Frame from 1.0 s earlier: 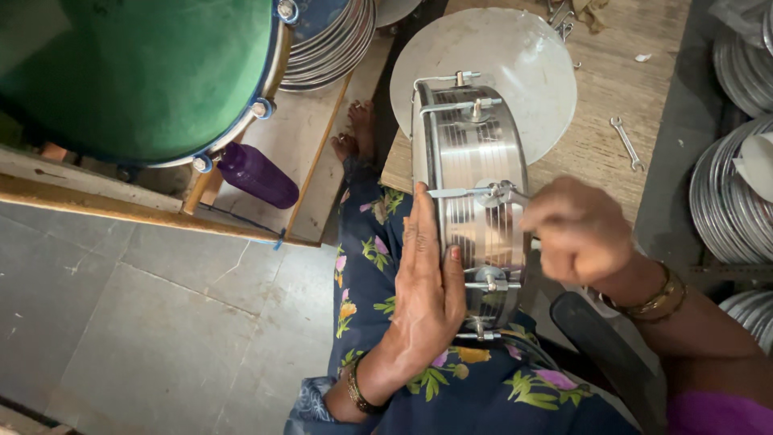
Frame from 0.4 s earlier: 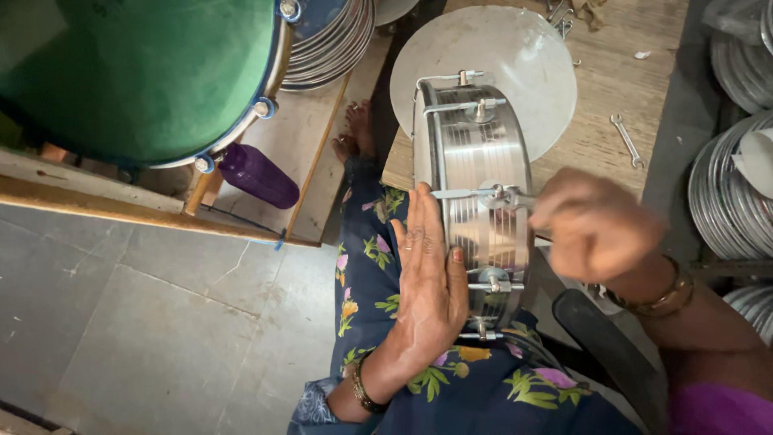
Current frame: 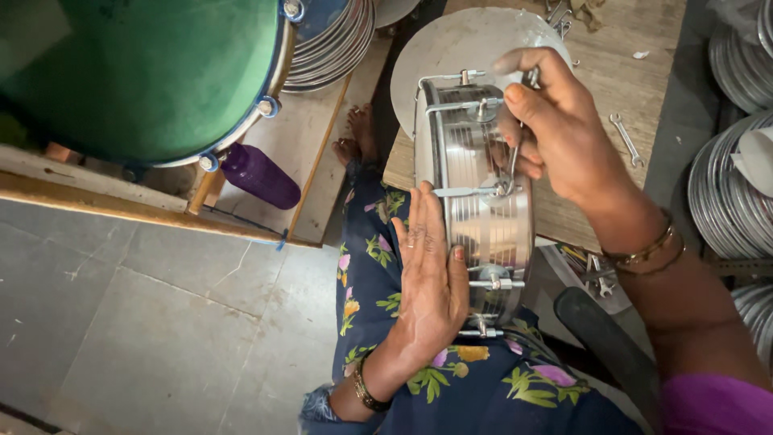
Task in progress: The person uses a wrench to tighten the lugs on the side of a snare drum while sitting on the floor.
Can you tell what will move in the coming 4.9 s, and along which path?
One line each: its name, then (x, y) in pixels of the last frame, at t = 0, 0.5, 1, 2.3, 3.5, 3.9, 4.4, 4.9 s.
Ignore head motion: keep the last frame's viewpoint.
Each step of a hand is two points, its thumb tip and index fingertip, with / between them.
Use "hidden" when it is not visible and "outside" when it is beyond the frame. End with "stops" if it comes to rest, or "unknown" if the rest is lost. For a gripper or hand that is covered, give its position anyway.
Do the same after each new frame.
silver metal wrench: (521, 130) (530, 194) (557, 153) (539, 117) (592, 200) (593, 165) (548, 154) (565, 143)
left hand: (454, 252)/(425, 193) (453, 253)/(426, 195) (452, 253)/(425, 194) (457, 261)/(417, 200) (460, 259)/(434, 204) stops
right hand: (523, 85)/(509, 71) (553, 172)/(553, 161) (578, 125)/(576, 95) (528, 74)/(516, 64) (615, 197)/(635, 179) (614, 142)/(628, 116) (539, 150)/(538, 133) (574, 125)/(581, 99)

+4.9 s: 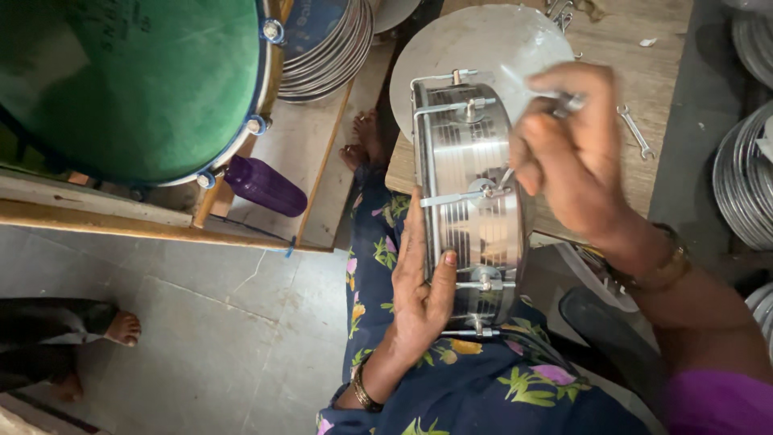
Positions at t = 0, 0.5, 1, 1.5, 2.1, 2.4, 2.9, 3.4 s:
silver metal wrench: (537, 135) (529, 211) (528, 134) (510, 181) (554, 152) (558, 152) (562, 158) (564, 155)
right hand: (545, 116)/(549, 90) (509, 219)/(503, 216) (531, 109)/(531, 85) (515, 168)/(512, 175) (558, 137)/(573, 102) (557, 137)/(576, 103) (558, 142)/(576, 118) (562, 144)/(573, 112)

